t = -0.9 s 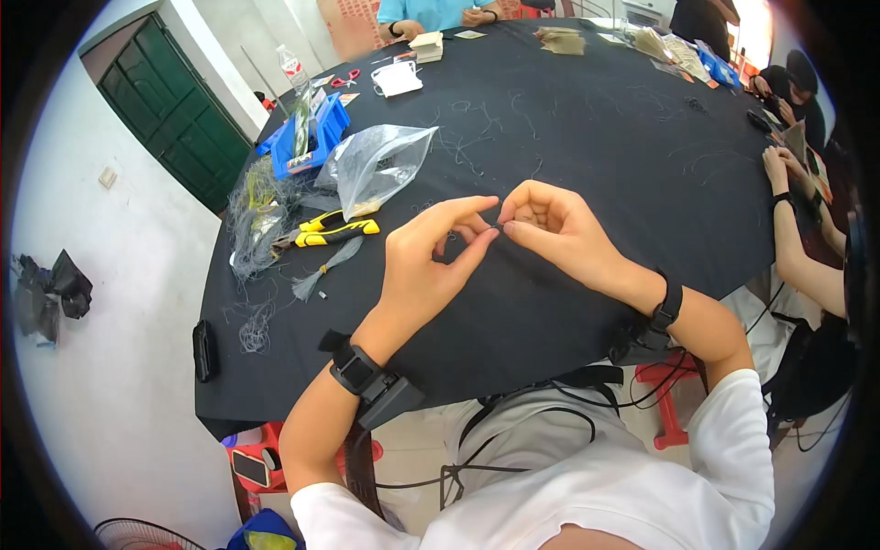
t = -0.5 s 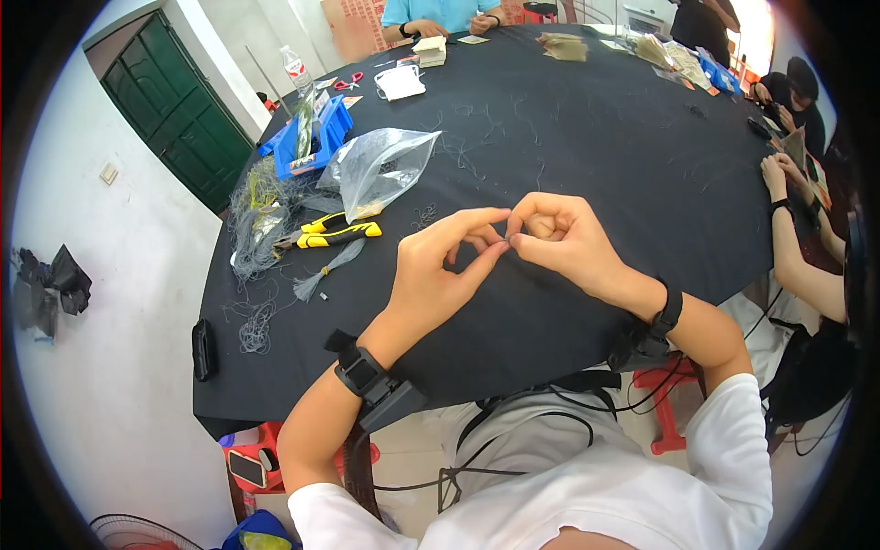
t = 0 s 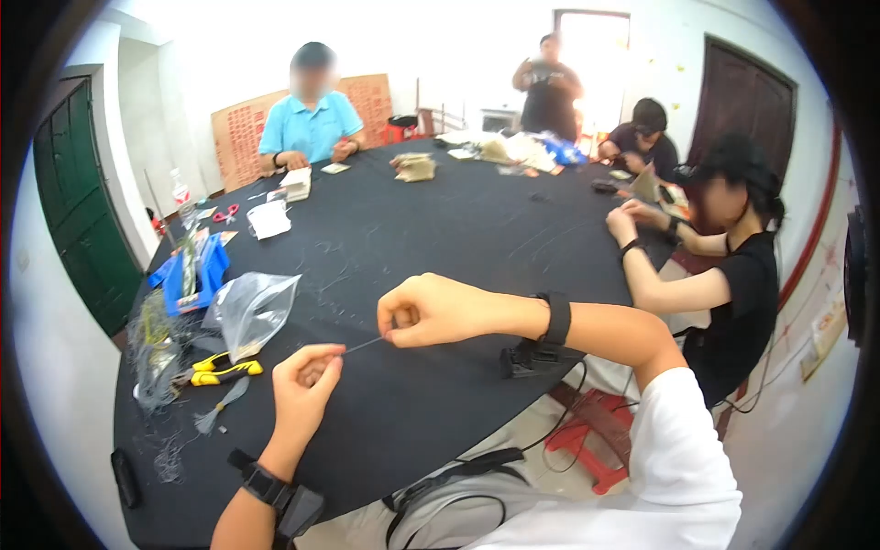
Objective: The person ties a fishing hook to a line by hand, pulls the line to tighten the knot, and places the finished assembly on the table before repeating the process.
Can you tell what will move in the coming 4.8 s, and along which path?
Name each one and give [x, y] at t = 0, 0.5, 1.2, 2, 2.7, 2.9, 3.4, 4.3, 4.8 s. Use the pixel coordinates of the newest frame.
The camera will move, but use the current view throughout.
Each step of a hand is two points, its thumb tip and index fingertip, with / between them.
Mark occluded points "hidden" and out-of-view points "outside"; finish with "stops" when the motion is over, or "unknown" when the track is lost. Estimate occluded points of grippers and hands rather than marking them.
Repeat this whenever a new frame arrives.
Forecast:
fishing hook with gray line: [363, 344] [467, 294] hidden hidden hidden hidden hidden hidden hidden
fishing hook with gray line: hidden hidden hidden [521, 249] [521, 249] [521, 249] [527, 254] [539, 265] [383, 373]
left hand: [339, 360]/[341, 349] [360, 377]/[367, 374] [367, 383]/[372, 381] [362, 369]/[368, 376] [340, 360]/[346, 374] [333, 370]/[338, 380] [342, 368]/[353, 372] [336, 370]/[349, 371] [332, 362]/[349, 360]
right hand: [400, 340]/[397, 335] [478, 290]/[479, 287] [551, 154]/[547, 152] [504, 145]/[500, 145] [482, 152]/[484, 136] [499, 152]/[496, 144] [526, 213]/[523, 208] [548, 269]/[543, 268] [384, 370]/[381, 367]

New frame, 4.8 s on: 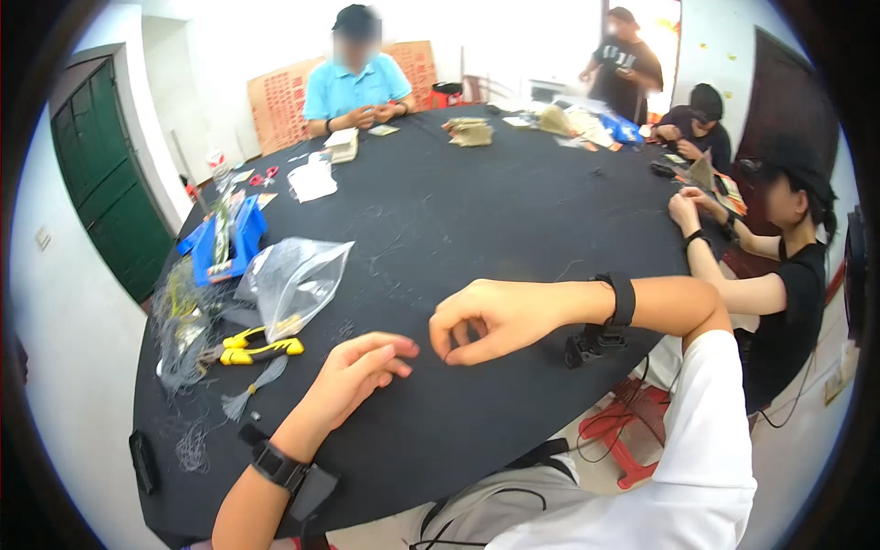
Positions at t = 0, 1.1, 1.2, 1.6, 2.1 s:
fishing hook with gray line: [448, 360] [414, 383] [414, 388] [412, 316] [399, 299]
left hand: [392, 347]/[411, 344] [377, 332]/[398, 340] [381, 338]/[402, 347] [376, 344]/[391, 361] [331, 331]/[333, 351]
right hand: [459, 361]/[454, 356] [401, 326]/[395, 325] [402, 326]/[400, 326] [457, 272]/[452, 272] [462, 263]/[460, 263]

